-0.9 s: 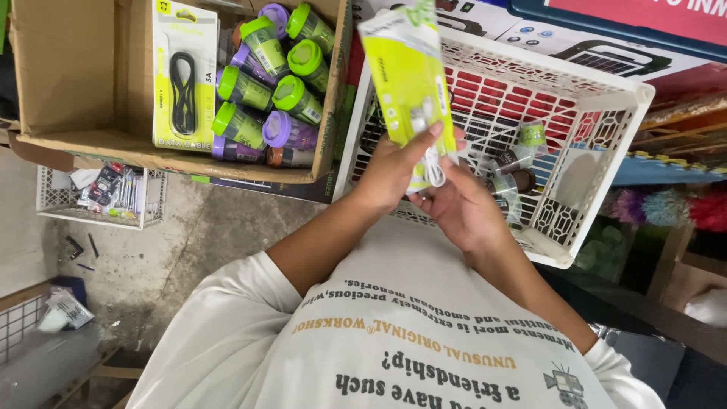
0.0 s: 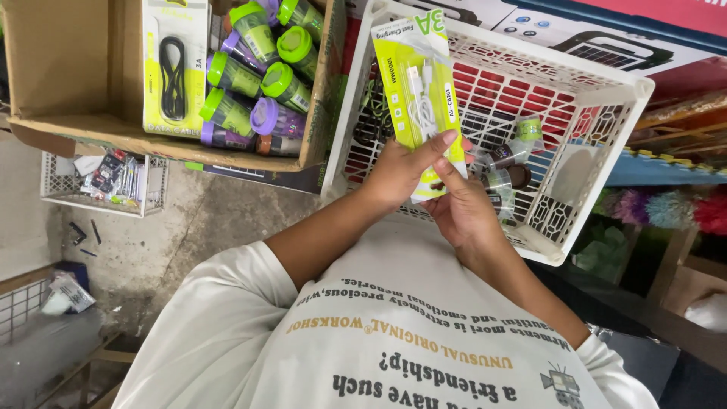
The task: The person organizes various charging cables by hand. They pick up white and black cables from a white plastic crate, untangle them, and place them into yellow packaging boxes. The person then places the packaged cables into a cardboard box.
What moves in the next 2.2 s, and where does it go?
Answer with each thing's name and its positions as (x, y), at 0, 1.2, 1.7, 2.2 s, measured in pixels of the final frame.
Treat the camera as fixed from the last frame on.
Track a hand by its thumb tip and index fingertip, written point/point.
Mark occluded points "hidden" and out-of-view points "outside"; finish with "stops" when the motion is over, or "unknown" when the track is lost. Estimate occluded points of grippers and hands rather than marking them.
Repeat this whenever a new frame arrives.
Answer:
yellow retail pack with white cable: (420, 102) (162, 58) (94, 58) (154, 62)
left hand: (449, 136)/(459, 135) (166, 111)/(116, 51) (79, 97)/(62, 28) (145, 107)/(148, 64)
right hand: (443, 158)/(435, 149) (290, 127)/(272, 77) (88, 120)/(70, 99) (103, 122)/(98, 118)

